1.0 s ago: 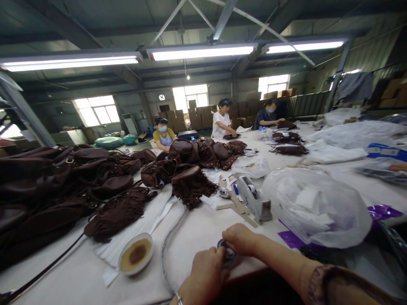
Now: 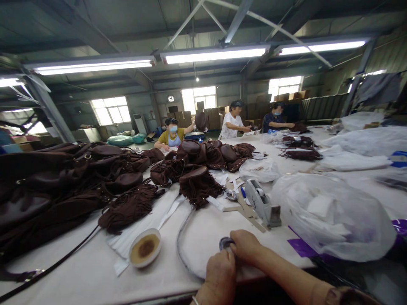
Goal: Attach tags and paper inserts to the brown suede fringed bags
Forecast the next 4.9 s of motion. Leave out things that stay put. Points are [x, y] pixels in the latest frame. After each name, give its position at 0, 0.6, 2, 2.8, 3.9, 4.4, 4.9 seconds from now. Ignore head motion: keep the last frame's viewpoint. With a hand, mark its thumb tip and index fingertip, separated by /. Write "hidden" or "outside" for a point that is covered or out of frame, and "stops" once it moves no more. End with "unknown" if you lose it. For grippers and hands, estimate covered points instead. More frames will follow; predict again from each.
plastic-wrapped bag strap: [226, 246] [226, 249] [225, 253] [210, 239] [234, 259] [226, 250] [216, 239]
left hand: [229, 265]/[232, 259] [228, 267]/[228, 264] [215, 255]/[218, 254] [209, 252]/[208, 246] [228, 272]/[235, 271] unknown
right hand: [233, 245]/[234, 243] [232, 245]/[232, 245] [222, 243]/[223, 242] [207, 234]/[209, 231] [255, 222]/[253, 223] [256, 223]/[252, 223] unknown

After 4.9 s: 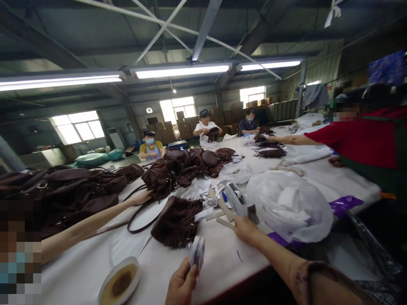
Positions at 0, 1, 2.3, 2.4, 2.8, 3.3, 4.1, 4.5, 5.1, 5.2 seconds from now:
plastic-wrapped bag strap: [197, 253] [194, 254] [187, 254] [188, 254] [186, 253] [189, 252] [194, 254] [190, 254] [192, 255] [195, 258]
cardboard strip: hidden hidden [225, 213] [223, 213] [210, 243] [199, 254] [206, 259] [202, 263] [203, 266] [203, 268]
left hand: [198, 264]/[201, 268] [194, 267]/[198, 262] [187, 265]/[193, 264] [187, 265]/[193, 263] [186, 262]/[194, 259] [190, 261]/[196, 258] [197, 266]/[201, 271] [193, 267]/[198, 269] [193, 268]/[195, 273] [197, 269]/[196, 277]

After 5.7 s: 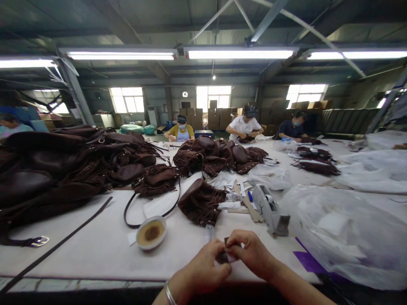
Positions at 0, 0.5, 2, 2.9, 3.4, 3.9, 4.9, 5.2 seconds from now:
plastic-wrapped bag strap: [224, 254] [230, 253] [229, 244] hidden hidden [236, 240] [230, 237] [230, 236]
cardboard strip: [227, 250] [231, 252] [231, 247] hidden hidden [235, 243] [235, 245] [235, 247]
piece of clear tape: hidden hidden hidden [282, 202] [282, 209] [287, 217] [237, 245] [235, 246]
left hand: [230, 266]/[231, 263] [233, 261]/[231, 272] [234, 254]/[231, 263] unknown
right hand: [230, 250]/[227, 255] [233, 245]/[231, 250] [235, 254]/[237, 260] [286, 203]/[287, 213] [285, 211]/[286, 216] [292, 223]/[292, 227] [237, 244]/[245, 259] [235, 243]/[244, 256]

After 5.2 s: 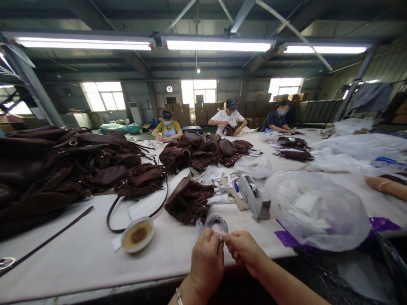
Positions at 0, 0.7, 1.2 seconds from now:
cardboard strip: [220, 237] [216, 232] [213, 223]
piece of clear tape: [221, 236] [217, 232] [213, 223]
left hand: [219, 241]/[223, 245] [219, 234]/[220, 242] [212, 226]/[214, 224]
right hand: [220, 233]/[230, 244] [219, 232]/[226, 243] [213, 229]/[216, 235]

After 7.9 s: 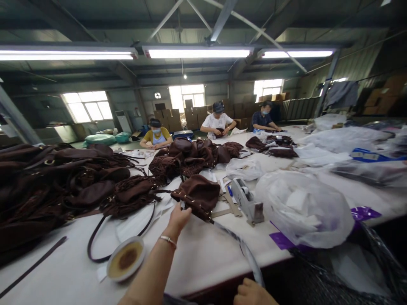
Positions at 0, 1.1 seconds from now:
plastic-wrapped bag strap: [248, 254] [213, 259]
left hand: [194, 209]/[191, 203] [166, 267]/[167, 268]
right hand: [226, 303]/outside [235, 236]/[231, 241]

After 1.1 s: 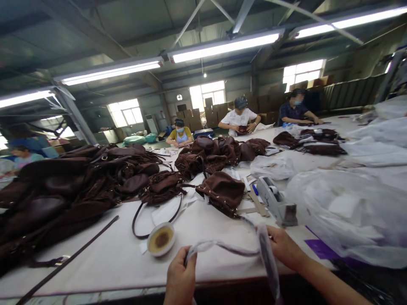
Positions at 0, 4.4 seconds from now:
plastic-wrapped bag strap: [238, 251] [238, 274]
right hand: [262, 233]/[258, 238] [257, 257]/[263, 265]

